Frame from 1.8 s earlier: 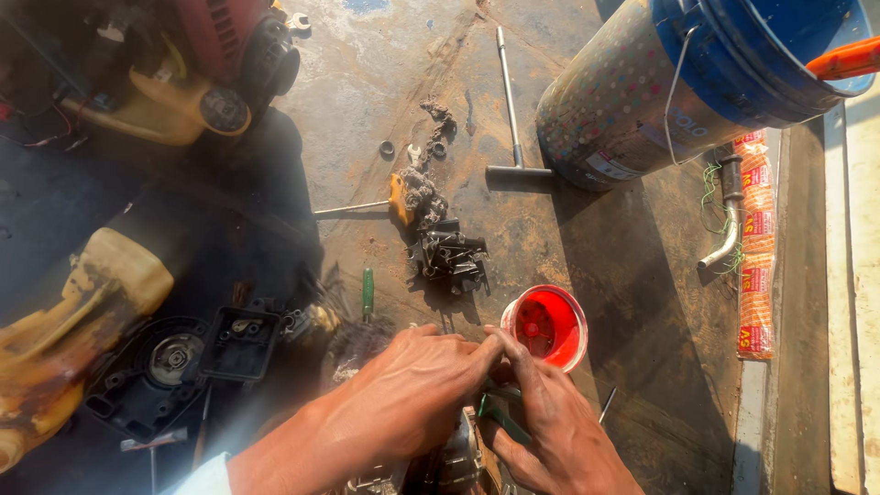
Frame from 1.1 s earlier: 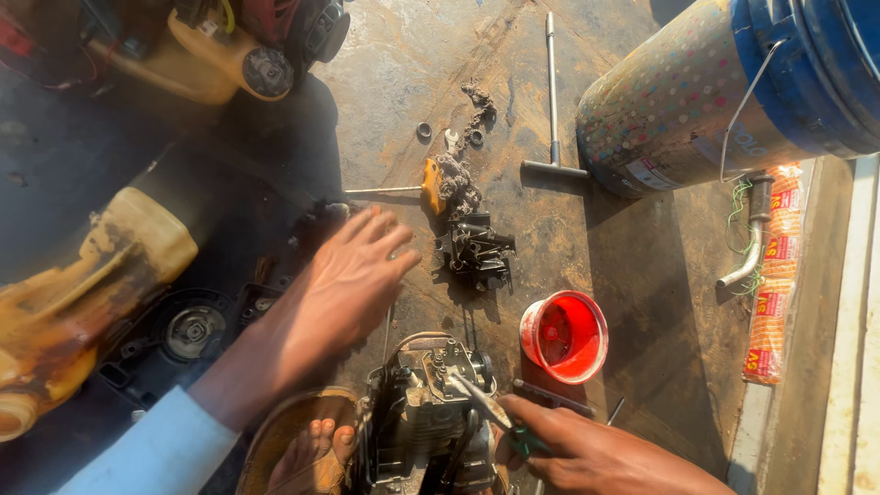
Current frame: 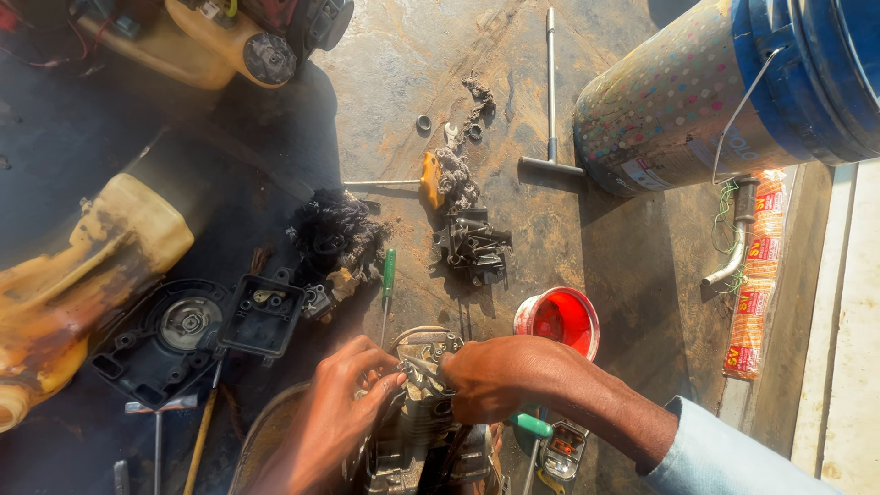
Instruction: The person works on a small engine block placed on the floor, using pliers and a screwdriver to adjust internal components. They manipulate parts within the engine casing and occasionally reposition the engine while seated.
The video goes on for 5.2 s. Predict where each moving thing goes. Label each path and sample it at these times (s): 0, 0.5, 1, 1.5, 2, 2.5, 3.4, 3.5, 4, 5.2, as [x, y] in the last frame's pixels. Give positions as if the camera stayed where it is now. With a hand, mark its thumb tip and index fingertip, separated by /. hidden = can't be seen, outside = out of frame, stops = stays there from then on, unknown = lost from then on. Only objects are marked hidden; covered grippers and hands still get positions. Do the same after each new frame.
small metal engine block: [421, 419] [401, 417] [409, 423] [451, 423] [451, 419] [454, 407] [447, 418] [444, 417] [424, 410] [428, 418]
green-handled needle-nose pliers: [495, 404] [467, 409] [439, 390] [465, 385] [491, 407] [484, 403] [463, 379] [460, 375] [439, 367] [428, 367]
left hand: [403, 379]/[399, 364] [385, 376]/[384, 362] [383, 382]/[385, 372] [403, 379]/[400, 367] [396, 375]/[399, 358] [404, 369]/[408, 365] stops
right hand: [467, 405]/[479, 394] [434, 404]/[445, 390] [458, 416]/[439, 375] [485, 427]/[451, 364] [503, 441]/[476, 391] [499, 436]/[474, 387] [498, 423]/[470, 375] [483, 413]/[466, 376] [458, 400]/[450, 366] [432, 383]/[449, 364]

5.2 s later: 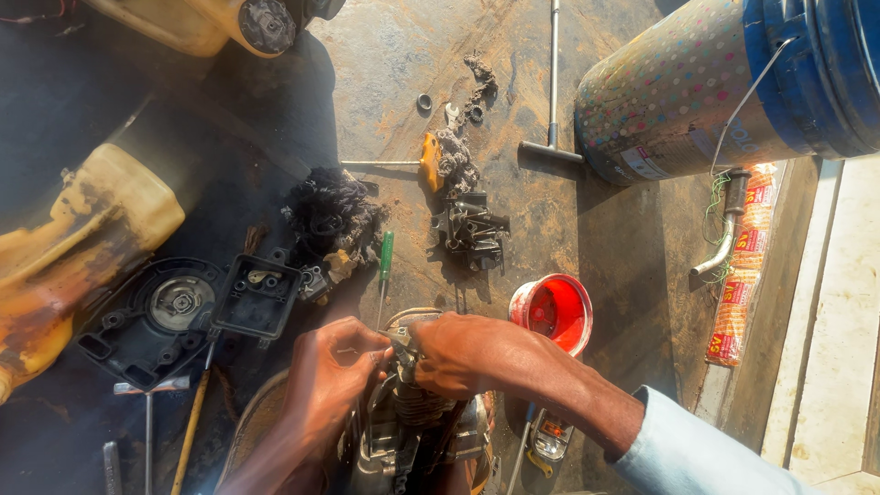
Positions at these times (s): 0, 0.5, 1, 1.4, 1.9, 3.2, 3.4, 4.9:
small metal engine block: [417, 406] [410, 400] [414, 398] [423, 392] [437, 397] [462, 393] [467, 392] [595, 382]
green-handled needle-nose pliers: [415, 351] [415, 341] [412, 339] [451, 332] [493, 361] [607, 416] [553, 424] hidden
left hand: [387, 351]/[391, 349] [369, 344]/[381, 340] [379, 340]/[381, 339] [385, 339]/[386, 334] [396, 339]/[402, 336] [402, 326]/[412, 320] [406, 338]/[410, 324] [519, 392]/[571, 331]
right hand: [420, 367]/[438, 348] [420, 353]/[439, 343] [433, 358]/[420, 336] [473, 361]/[445, 319] [527, 403]/[508, 353] [612, 420]/[616, 386] [560, 431]/[567, 401] [609, 442]/[633, 346]

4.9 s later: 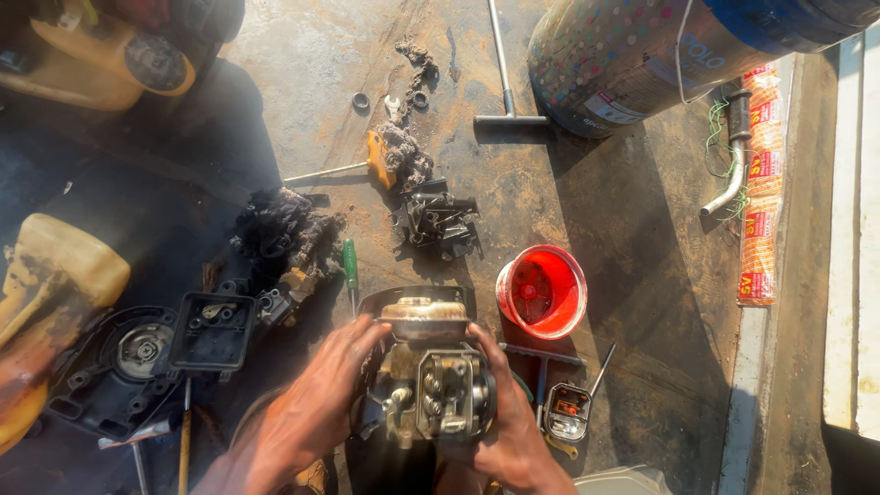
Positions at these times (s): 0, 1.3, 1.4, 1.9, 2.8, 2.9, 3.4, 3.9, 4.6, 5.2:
small metal engine block: [425, 371] [509, 388] [513, 391] [499, 388] [499, 400] [498, 400] [473, 405] [473, 407] [477, 420] [437, 415]
teal-handled screwdriver: hidden hidden hidden outside outside outside outside outside outside [551, 473]
left hand: [343, 397]/[387, 320] [490, 433]/[539, 396] [550, 460]/[562, 396] [533, 469]/[546, 405] [477, 474]/[518, 387] [461, 476]/[496, 396] [440, 469]/[455, 437] [464, 453]/[484, 407] [465, 488]/[473, 412] outside/[453, 389]
right hand: [438, 438]/[475, 321] outside/[535, 489] outside/[561, 473] [592, 472]/[589, 465] [555, 425]/[542, 387] [542, 443]/[550, 389] [567, 492]/[553, 479] [520, 465]/[544, 424] [564, 489]/[567, 474] [581, 475]/[576, 455]

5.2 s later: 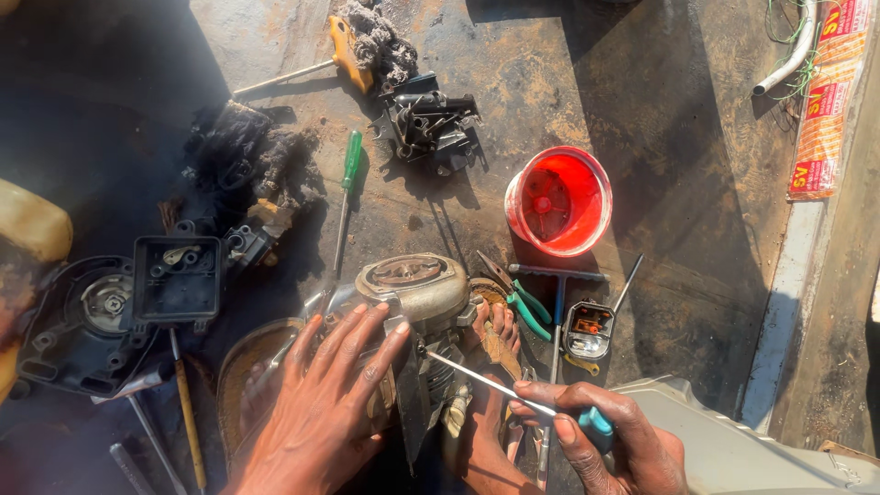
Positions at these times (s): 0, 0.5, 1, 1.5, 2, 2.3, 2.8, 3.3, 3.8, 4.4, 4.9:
small metal engine block: [392, 357] [372, 368] [345, 372] [265, 383] [282, 386] [269, 400] [270, 418] [256, 394] [306, 371] [300, 376] [300, 376]
teal-handled screwdriver: [539, 407] [495, 418] [477, 429] [429, 396] [397, 413] [403, 477] [414, 445] [449, 431] [568, 382] hidden hidden
steel punch rod: [132, 470] [132, 470] [132, 470] [132, 470] [132, 470] [132, 470] [132, 470] [132, 470] [132, 470] [132, 470] [89, 465]
left hand: [386, 444]/[403, 328] [370, 447]/[381, 330] [299, 426]/[335, 315] [249, 424]/[267, 326] [266, 421]/[280, 331] [239, 441]/[273, 341] [246, 466]/[274, 353] [232, 443]/[261, 335] [283, 425]/[312, 325] outside [25, 464]/outside
right hand: [564, 419]/[560, 395] [496, 438]/[495, 395] [452, 446]/[445, 389] [449, 461]/[408, 408] outside/[279, 493] [335, 481]/[341, 444] outside [425, 488]/[407, 433] [556, 421]/[549, 405] [430, 382]/[435, 367] unknown

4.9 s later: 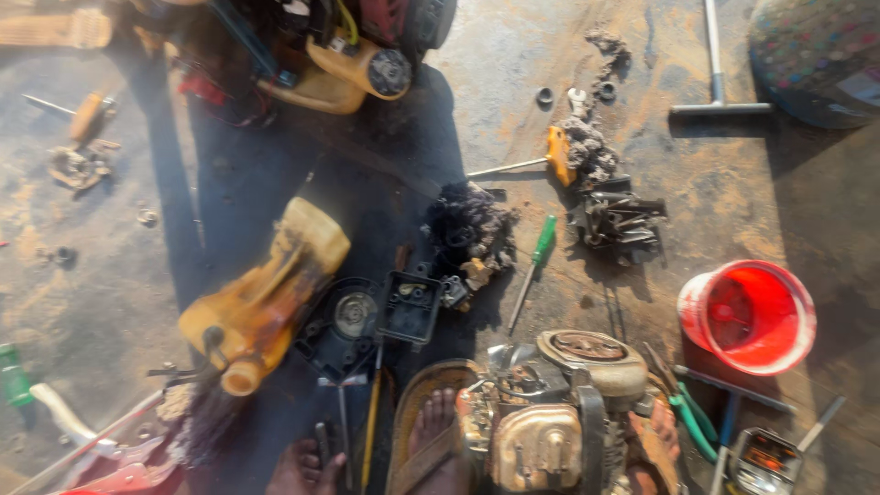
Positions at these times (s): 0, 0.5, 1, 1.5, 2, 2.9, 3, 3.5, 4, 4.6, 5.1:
steel punch rod: [323, 447] [447, 462] [649, 486] [635, 461] [663, 486] outside outside outside outside outside outside
left hand: [336, 434]/[307, 424] [462, 437]/[457, 397] outside/[699, 480] [633, 492]/[724, 463] outside/[762, 480] outside outside outside outside outside outside

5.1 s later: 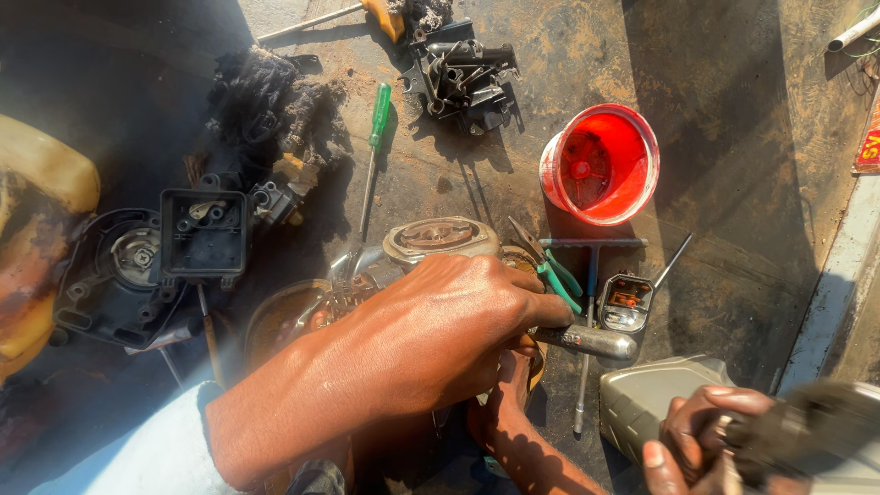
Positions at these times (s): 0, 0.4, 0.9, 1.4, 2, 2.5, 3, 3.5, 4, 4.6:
steel punch rod: [583, 340] [587, 345] [595, 340] [594, 346] [590, 344] [596, 339] [603, 318] [590, 315] [591, 311] [598, 319]
heavy pale-handled combination pliers: [777, 440] [681, 406] [757, 387] [707, 372] [721, 381] [772, 464] [768, 361] [736, 363] [746, 363] [670, 353]
left hand: [508, 370]/[567, 319] [507, 367]/[563, 333] [512, 356]/[571, 325] [526, 363]/[577, 324] [503, 378]/[555, 335] [514, 376]/[564, 331] [504, 348]/[570, 311] [500, 350]/[551, 319] [502, 347]/[556, 309] [514, 347]/[580, 302]
right hand: [646, 428]/[706, 388] [648, 424]/[709, 374] [660, 410]/[707, 377] [643, 424]/[678, 384] [641, 432]/[677, 389] [652, 422]/[692, 381] [658, 417]/[699, 380] [650, 425]/[689, 380] [655, 423]/[696, 373] [652, 408]/[689, 360]

